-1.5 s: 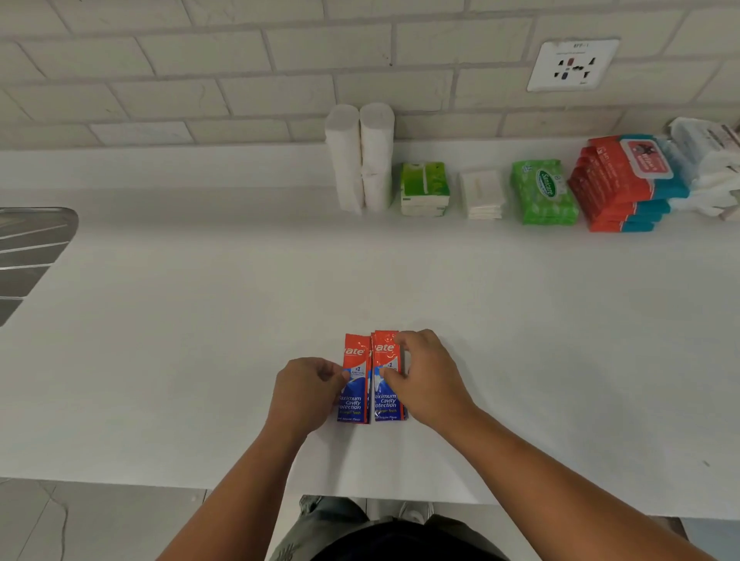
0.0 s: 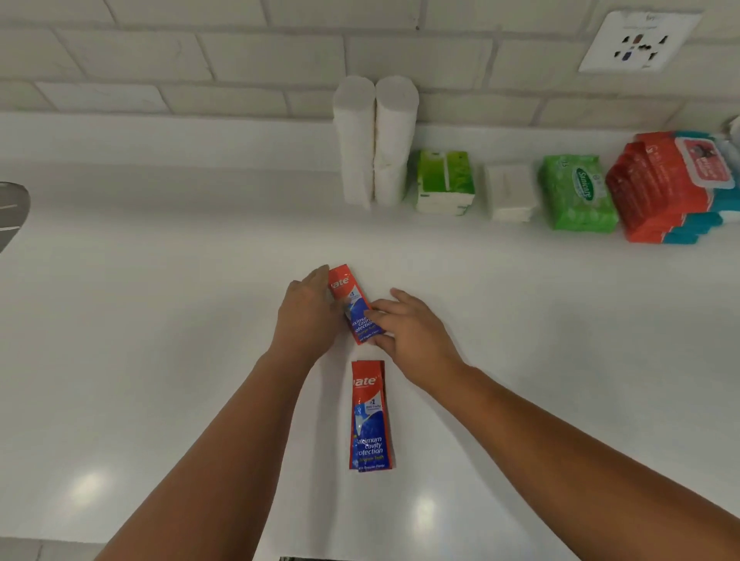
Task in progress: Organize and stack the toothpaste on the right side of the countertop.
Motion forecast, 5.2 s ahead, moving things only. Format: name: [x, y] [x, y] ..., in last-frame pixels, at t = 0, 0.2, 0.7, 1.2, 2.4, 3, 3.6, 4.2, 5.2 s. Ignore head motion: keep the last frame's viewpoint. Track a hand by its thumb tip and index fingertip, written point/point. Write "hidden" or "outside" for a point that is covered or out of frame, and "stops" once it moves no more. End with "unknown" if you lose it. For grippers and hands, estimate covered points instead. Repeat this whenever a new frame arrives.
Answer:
red and blue toothpaste sachet stack: [355, 304] [327, 276] [303, 220] [311, 192] stops
red and blue toothpaste sachet stack: [370, 415] [370, 415] [370, 415] [370, 415] [370, 415] [362, 411] [368, 408] [309, 362] [274, 229]
left hand: [351, 295]/[328, 273] [324, 278]/[311, 268] [293, 229]/[295, 220] [303, 198]/[308, 187] [313, 291]/[313, 277] [352, 460]/[335, 409] [366, 469]/[354, 415] [313, 415]/[304, 375] [266, 259]/[257, 239]
right hand: [368, 335]/[367, 302] [339, 306]/[340, 279] [303, 251]/[311, 228] [308, 220]/[318, 203] [346, 287]/[357, 270] [363, 484]/[379, 420] [372, 471]/[383, 414] [321, 406]/[320, 361] [275, 258]/[294, 243]

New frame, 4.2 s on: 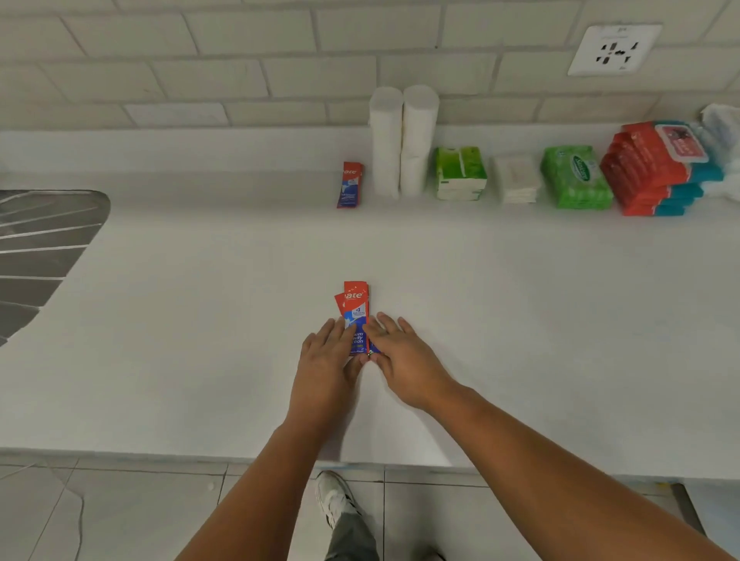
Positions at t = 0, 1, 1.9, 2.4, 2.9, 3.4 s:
red and blue toothpaste sachet stack: [356, 318] [317, 218] [317, 217] [320, 210] [333, 188] [329, 186]
left hand: [365, 354]/[354, 325] [313, 239]/[304, 224] [317, 241]/[310, 226] [325, 228]/[319, 210] [337, 203]/[331, 190] [332, 207]/[326, 189]
right hand: [371, 348]/[367, 313] [321, 238]/[335, 227] [320, 236]/[323, 216] [340, 212]/[349, 187] [345, 210]/[347, 194] [346, 208]/[347, 188]

